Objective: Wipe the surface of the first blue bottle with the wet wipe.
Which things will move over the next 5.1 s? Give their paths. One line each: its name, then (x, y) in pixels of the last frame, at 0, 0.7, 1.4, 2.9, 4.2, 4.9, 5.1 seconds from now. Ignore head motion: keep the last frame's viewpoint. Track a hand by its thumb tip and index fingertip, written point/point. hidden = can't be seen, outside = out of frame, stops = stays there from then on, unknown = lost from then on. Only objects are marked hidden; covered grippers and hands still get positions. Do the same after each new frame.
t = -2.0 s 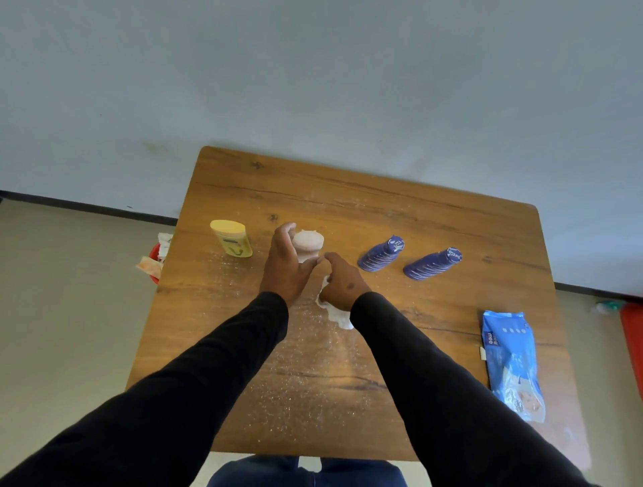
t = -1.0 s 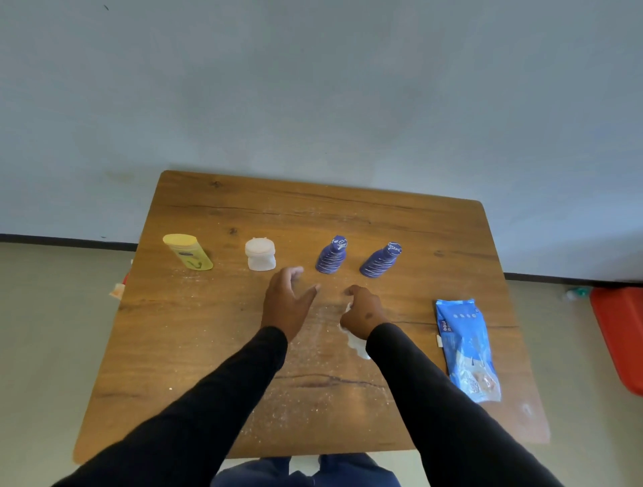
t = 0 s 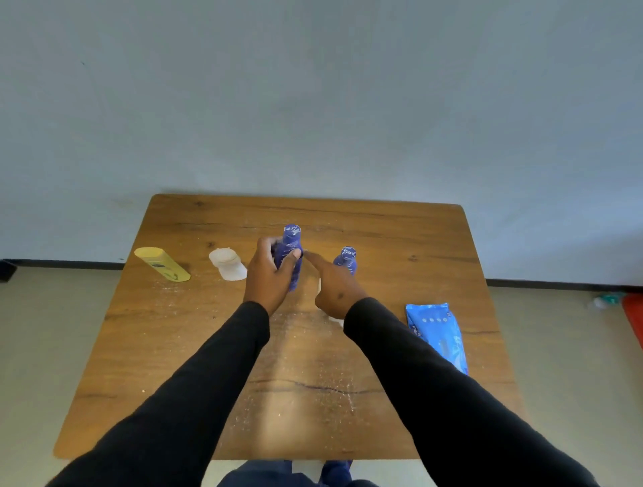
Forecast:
blue lotion bottle: (289, 253) (315, 272) (353, 280) (350, 276) (400, 268) (375, 278) (374, 262)
white wet wipe: (330, 316) (407, 246) (482, 206) (437, 215) (536, 189) (539, 240) (519, 273)
left hand: (297, 250)/(285, 242) (294, 210)/(338, 245) (359, 195)/(416, 208) (366, 198)/(374, 196) (438, 219)/(431, 189) (364, 188)/(415, 194) (349, 156)/(420, 180)
right hand: (323, 292)/(305, 248) (412, 217)/(414, 199) (464, 209)/(482, 179) (413, 214)/(413, 189) (500, 184)/(529, 159) (578, 265)/(534, 200) (559, 278)/(515, 230)

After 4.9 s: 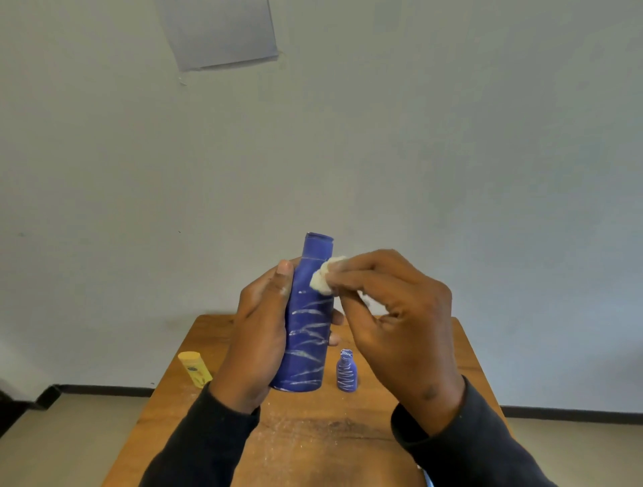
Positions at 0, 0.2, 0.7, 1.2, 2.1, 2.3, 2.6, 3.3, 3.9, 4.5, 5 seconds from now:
blue lotion bottle: (307, 316) (301, 304) (308, 312) (317, 310) (302, 322) (284, 323) (230, 325) (142, 300) (147, 302) (128, 296) (122, 292)
white wet wipe: (332, 278) (331, 291) (320, 296) (338, 270) (297, 293) (295, 275) (237, 302) (145, 295) (130, 294) (116, 317) (123, 299)
left hand: (287, 269)/(319, 275) (277, 258)/(313, 268) (287, 260)/(319, 279) (306, 259)/(332, 269) (282, 277)/(316, 276) (256, 278)/(293, 279) (194, 279)/(241, 289) (98, 271)/(148, 270) (105, 276)/(154, 274) (85, 278)/(131, 268) (77, 272)/(132, 264)
right hand: (336, 282)/(335, 268) (337, 289)/(332, 278) (324, 294)/(321, 285) (339, 267)/(336, 262) (310, 295)/(296, 294) (287, 269)/(275, 262) (228, 293)/(217, 296) (139, 291)/(128, 291) (123, 287)/(116, 288) (116, 310)/(102, 310) (118, 297)/(109, 295)

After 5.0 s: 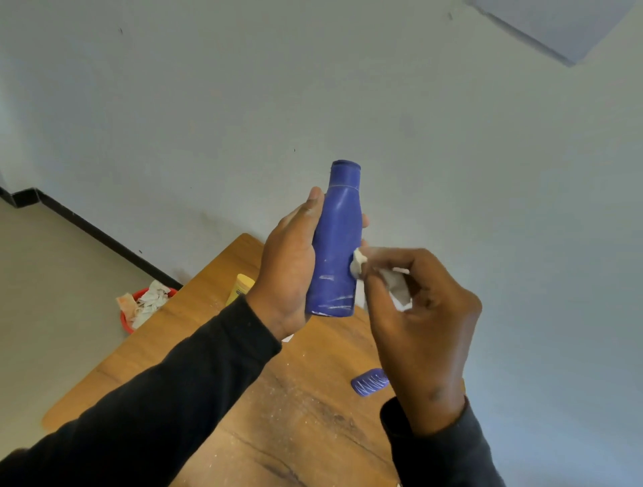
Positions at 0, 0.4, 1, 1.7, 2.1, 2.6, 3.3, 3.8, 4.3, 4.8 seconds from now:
blue lotion bottle: (337, 242) (326, 237) (317, 244) (332, 244) (318, 239) (312, 233) (310, 227) (315, 232) (306, 227) (312, 238)
white wet wipe: (384, 277) (363, 293) (354, 256) (352, 280) (318, 289) (333, 303) (351, 303) (353, 287) (336, 304) (344, 272)
left hand: (319, 196)/(350, 213) (305, 191)/(333, 205) (301, 195)/(332, 211) (314, 199)/(342, 209) (295, 186)/(336, 205) (288, 181)/(330, 196) (279, 186)/(332, 200) (279, 186)/(313, 197) (268, 184)/(298, 192) (283, 195)/(303, 199)
right hand: (372, 268)/(370, 262) (353, 277)/(346, 276) (341, 246)/(333, 247) (341, 267)/(331, 266) (327, 287)/(314, 293) (334, 297)/(325, 301) (350, 289)/(339, 286) (340, 274)/(333, 272) (324, 290)/(318, 291) (326, 259)/(321, 260)

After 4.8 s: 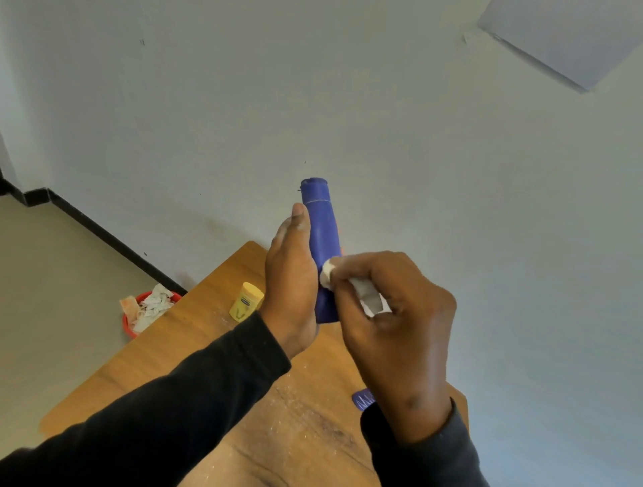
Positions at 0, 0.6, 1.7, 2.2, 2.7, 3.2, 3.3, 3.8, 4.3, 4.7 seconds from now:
blue lotion bottle: (323, 250) (360, 281) (353, 266) (368, 293) (330, 251) (311, 276) (310, 285) (342, 291) (391, 328) (450, 372)
white wet wipe: (357, 287) (397, 250) (384, 274) (411, 263) (386, 323) (372, 349) (366, 353) (383, 323) (444, 301) (517, 357)
left hand: (297, 207)/(316, 211) (344, 230)/(371, 235) (336, 211)/(362, 234) (354, 235)/(382, 262) (309, 190)/(354, 209) (305, 215)/(316, 240) (323, 238)/(314, 253) (334, 247)/(358, 263) (403, 277)/(429, 316) (467, 325)/(471, 357)
right hand: (340, 273)/(335, 274) (386, 239)/(381, 238) (381, 266)/(375, 258) (412, 252)/(407, 248) (388, 315)/(394, 306) (371, 342)/(376, 337) (365, 348)/(369, 336) (387, 319)/(394, 311) (452, 296)/(448, 286) (512, 352)/(516, 349)

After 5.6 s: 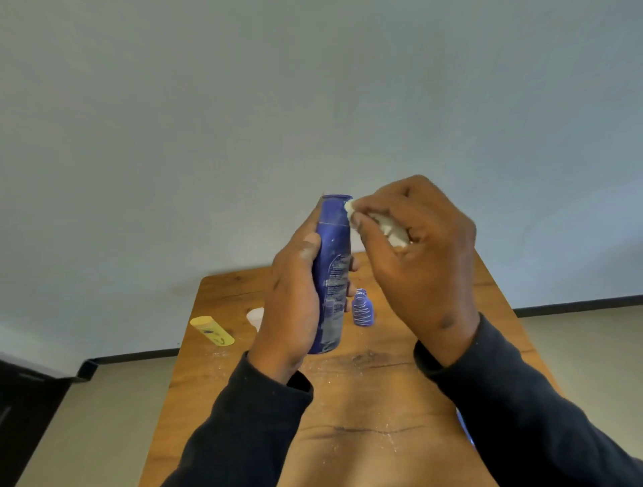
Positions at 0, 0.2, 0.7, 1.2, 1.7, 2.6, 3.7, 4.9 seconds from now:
blue lotion bottle: (332, 275) (340, 277) (378, 282) (353, 265) (341, 255) (351, 262) (356, 249) (361, 251)
white wet wipe: (374, 222) (360, 246) (366, 244) (378, 242) (389, 231) (397, 237) (396, 273) (382, 288)
left hand: (310, 231)/(352, 235) (321, 231)/(358, 256) (377, 240)/(388, 248) (323, 215)/(360, 248) (304, 203)/(341, 224) (310, 207)/(357, 206) (295, 202)/(393, 199) (341, 213)/(377, 240)
right hand: (365, 211)/(360, 209) (353, 233)/(350, 236) (383, 237)/(372, 245) (381, 230)/(374, 220) (385, 223)/(376, 213) (392, 227)/(386, 216) (399, 271)/(396, 261) (361, 276)/(363, 266)

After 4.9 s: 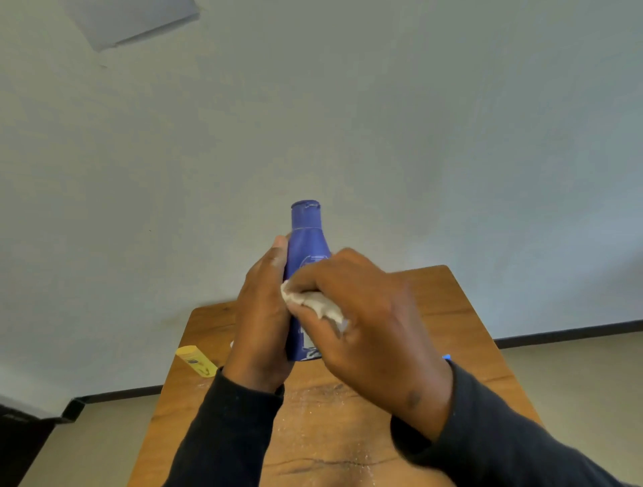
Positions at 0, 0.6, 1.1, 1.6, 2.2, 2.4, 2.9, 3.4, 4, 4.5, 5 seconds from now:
blue lotion bottle: (304, 273) (305, 284) (286, 275) (267, 275) (266, 278) (266, 282) (266, 287) (248, 284) (247, 283) (254, 277) (259, 291)
white wet wipe: (312, 302) (319, 247) (305, 275) (308, 322) (300, 300) (292, 316) (280, 307) (257, 352) (289, 301) (262, 334) (281, 301)
left hand: (287, 241)/(318, 264) (273, 239)/(313, 259) (249, 239)/(292, 237) (227, 241)/(278, 234) (225, 244)/(273, 236) (226, 244)/(276, 237) (229, 249)/(276, 248) (207, 252)/(254, 244) (214, 250)/(254, 247) (216, 256)/(261, 249) (219, 256)/(269, 256)
right hand: (296, 293)/(295, 284) (322, 244)/(314, 242) (308, 273)/(306, 264) (305, 319)/(299, 299) (299, 296)/(290, 286) (297, 312)/(288, 308) (283, 311)/(280, 309) (276, 349)/(261, 354) (303, 300)/(289, 298) (281, 332)/(259, 336) (296, 296)/(278, 298)

